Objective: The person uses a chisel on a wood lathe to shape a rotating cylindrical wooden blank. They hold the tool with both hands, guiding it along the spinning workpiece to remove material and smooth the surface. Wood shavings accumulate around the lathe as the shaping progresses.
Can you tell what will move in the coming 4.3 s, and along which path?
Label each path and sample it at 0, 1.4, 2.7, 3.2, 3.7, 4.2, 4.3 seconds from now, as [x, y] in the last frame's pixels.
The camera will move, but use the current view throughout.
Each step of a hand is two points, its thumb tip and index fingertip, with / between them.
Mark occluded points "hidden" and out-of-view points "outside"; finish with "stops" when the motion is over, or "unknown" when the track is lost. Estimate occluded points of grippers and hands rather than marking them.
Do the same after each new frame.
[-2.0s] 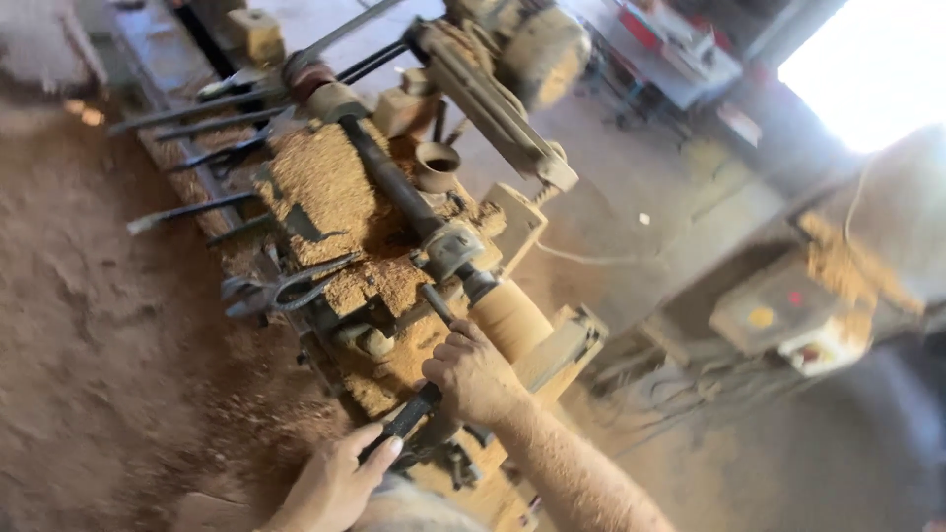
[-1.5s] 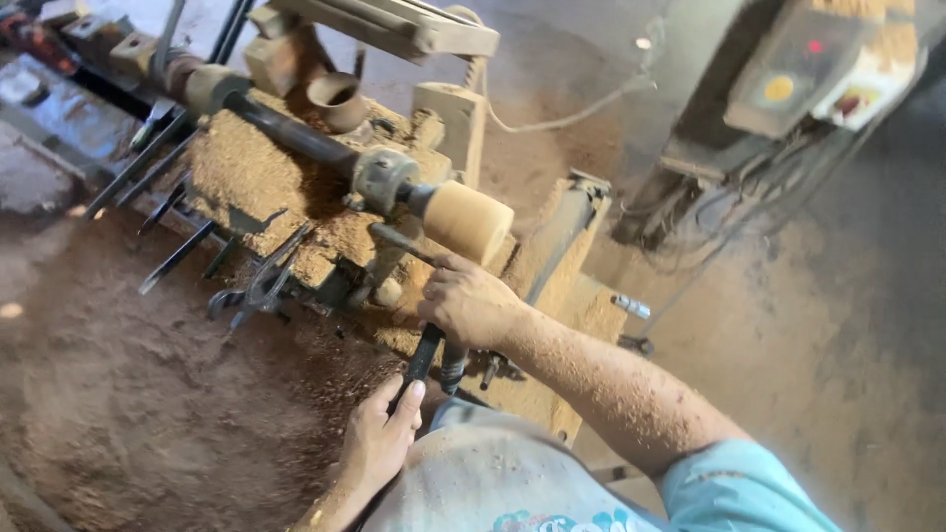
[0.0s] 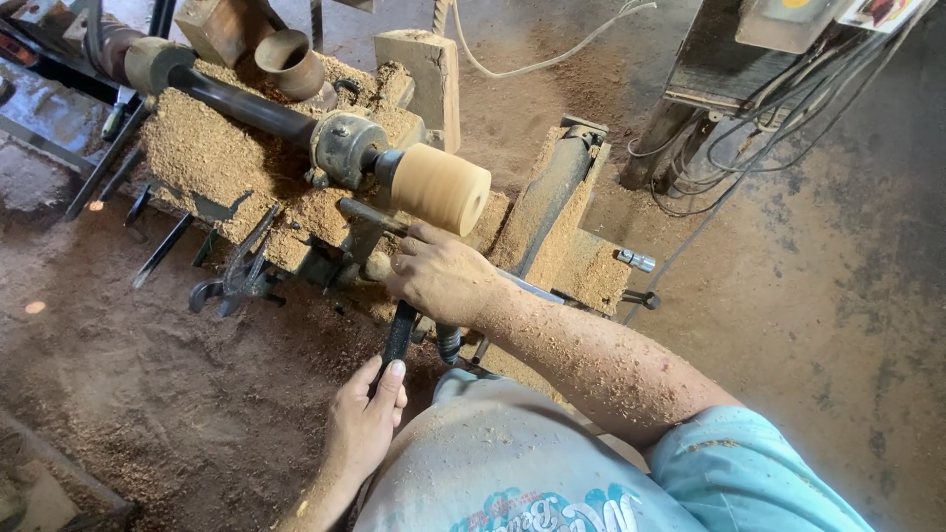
wide flat black chisel: [404, 321] [404, 323] [392, 317] [380, 300] [359, 287] [336, 273] [335, 272]
left hand: [399, 364]/[407, 366] [404, 363]/[399, 362] [373, 355]/[365, 341] [353, 338]/[347, 325] [329, 323]/[333, 312] [304, 307]/[319, 298] [304, 308]/[319, 298]
right hand: [397, 282]/[407, 290] [389, 283]/[394, 288] [374, 295]/[405, 292] [382, 272]/[392, 278] [365, 260]/[366, 261] [333, 238]/[341, 251] [330, 237]/[339, 248]

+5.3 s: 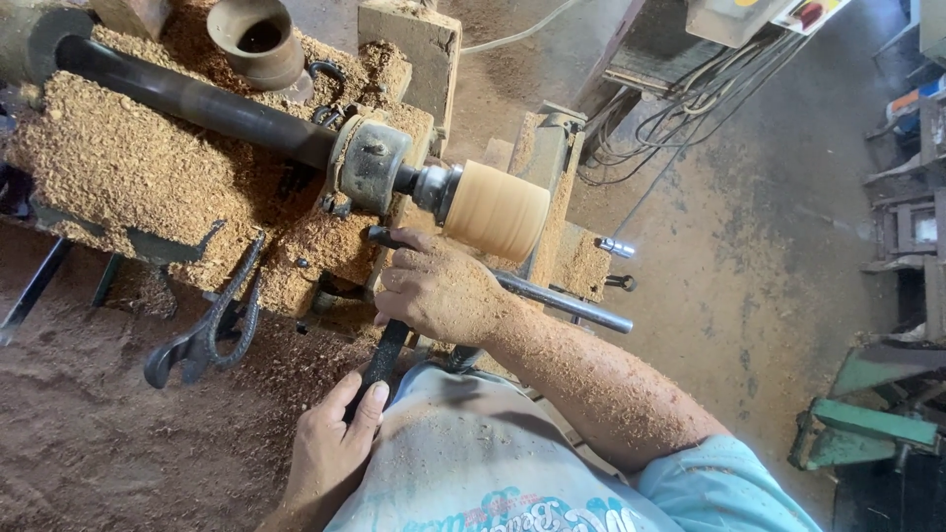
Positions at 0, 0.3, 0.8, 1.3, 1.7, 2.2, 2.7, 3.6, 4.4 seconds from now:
wide flat black chisel: [395, 334] [394, 332] [399, 336] [406, 339] [410, 340] [417, 342] [436, 346] [428, 346] [471, 357]
left hand: [380, 389]/[371, 378] [382, 391]/[380, 382] [386, 392]/[381, 397] [392, 395]/[382, 384] [396, 394]/[391, 394] [404, 401]/[383, 381] [420, 402]/[395, 383] [417, 400]/[403, 386] [453, 412]/[427, 392]
right hand: [365, 319]/[389, 302] [365, 320]/[390, 303] [376, 320]/[395, 312] [377, 320]/[400, 309] [383, 319]/[402, 316] [398, 314]/[410, 307] [416, 314]/[439, 312] [402, 331]/[427, 322] [459, 343]/[467, 340]

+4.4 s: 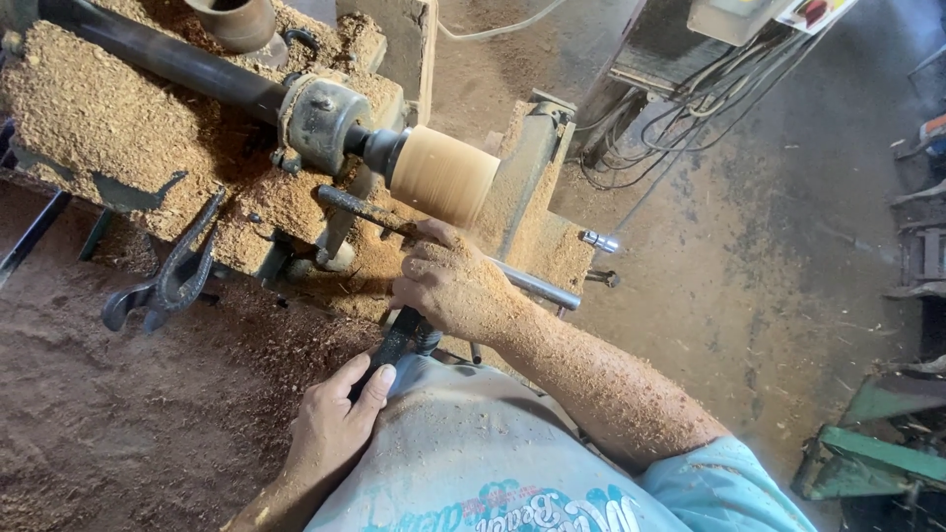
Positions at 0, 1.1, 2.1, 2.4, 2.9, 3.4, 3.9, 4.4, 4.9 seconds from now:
wide flat black chisel: [408, 319] [381, 317] [514, 406] [600, 397] [631, 358] [569, 338] [532, 315] stops
left hand: [386, 372]/[371, 357] [366, 370]/[370, 383] [449, 425]/[466, 374] [523, 452]/[545, 368] [601, 387]/[655, 384] [561, 311]/[595, 288] [566, 296]/[562, 260] [564, 285]/[557, 257] [567, 285]/[552, 256]
right hand: [387, 299]/[397, 297] [377, 293]/[376, 290] [468, 429]/[457, 389] [566, 411]/[542, 391] [646, 390]/[624, 407] [603, 399]/[578, 358] [555, 365]/[542, 364] stops

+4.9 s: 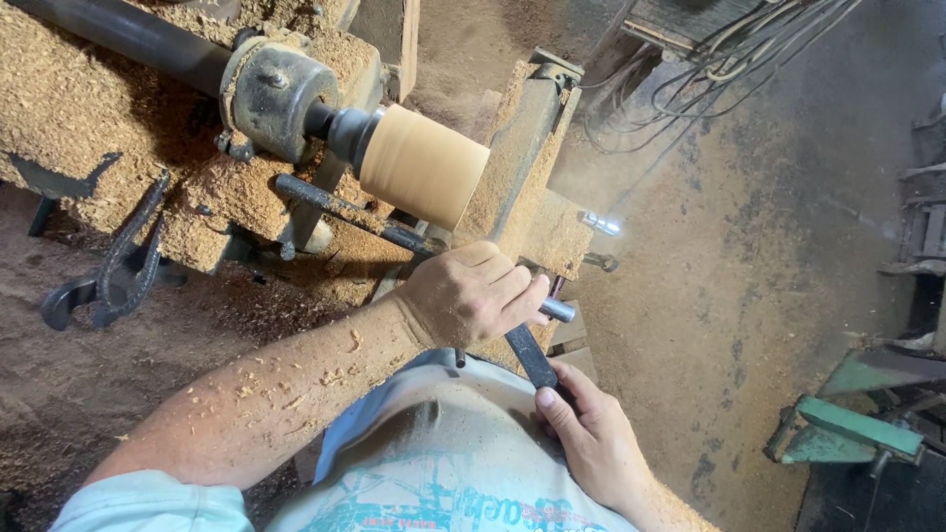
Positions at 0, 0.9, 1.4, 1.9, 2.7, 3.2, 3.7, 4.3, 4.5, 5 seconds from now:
wide flat black chisel: [517, 335] [517, 334] [514, 333] [513, 330] [514, 332] [512, 332] [511, 329] [512, 326] [512, 326] [589, 314]
left hand: [558, 316]/[543, 279] [562, 320]/[544, 277] [563, 324]/[549, 276] [561, 324]/[552, 274] [567, 325]/[550, 280] [568, 332]/[555, 285] [574, 326]/[555, 278] [567, 325]/[550, 274] [562, 312]/[550, 277] [494, 376]/[502, 356]
right hand: [542, 390]/[530, 379] [542, 387]/[529, 374] [541, 384]/[532, 371] [542, 384]/[534, 369] [543, 387]/[533, 366] [545, 391]/[534, 371] [545, 386]/[534, 366] [542, 385]/[535, 362] [542, 384]/[533, 364] [588, 366]/[589, 373]

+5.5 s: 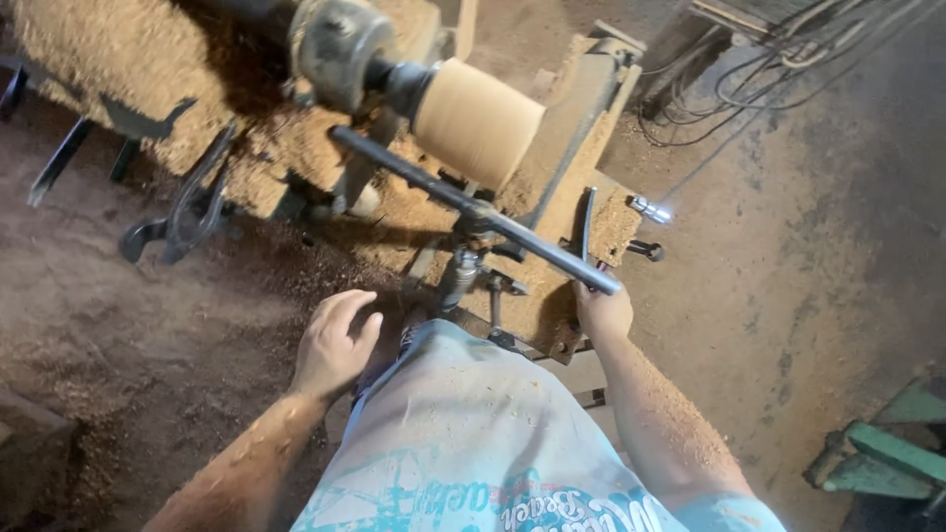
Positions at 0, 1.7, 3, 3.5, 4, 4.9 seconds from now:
narrow chisel with dark round handle: hidden hidden hidden [492, 414] [579, 411] [537, 332]
left hand: [380, 318]/[375, 298] [417, 269]/[414, 253] unknown

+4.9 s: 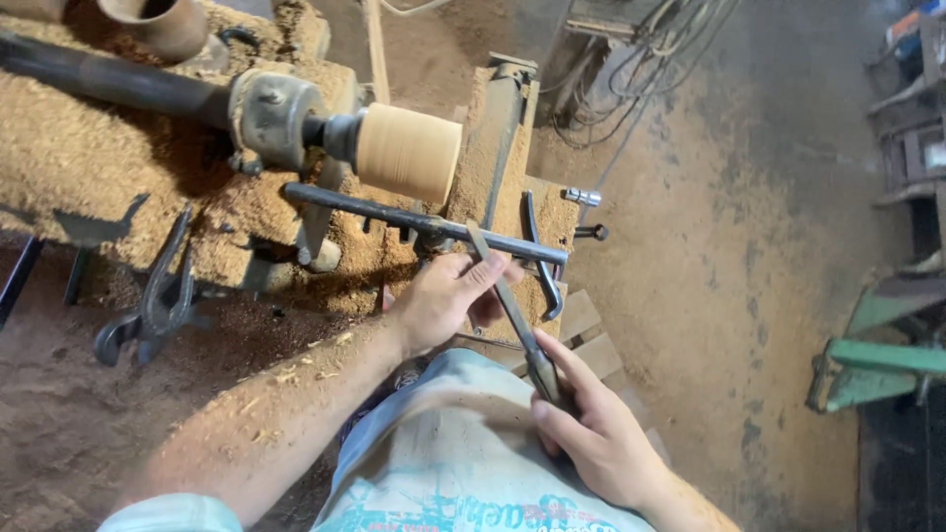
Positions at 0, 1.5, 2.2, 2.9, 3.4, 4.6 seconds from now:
narrow chisel with dark round handle: [516, 318] [502, 284] stops
left hand: [502, 256]/[523, 283] [533, 264]/[529, 227] [534, 266]/[530, 226] [539, 264]/[533, 224] [541, 257]/[533, 222] [537, 262]/[543, 222]
right hand: [538, 406]/[534, 332] [524, 357]/[517, 295] [526, 357]/[516, 293] [523, 355]/[514, 291] [522, 352]/[515, 290] [524, 347]/[513, 284]

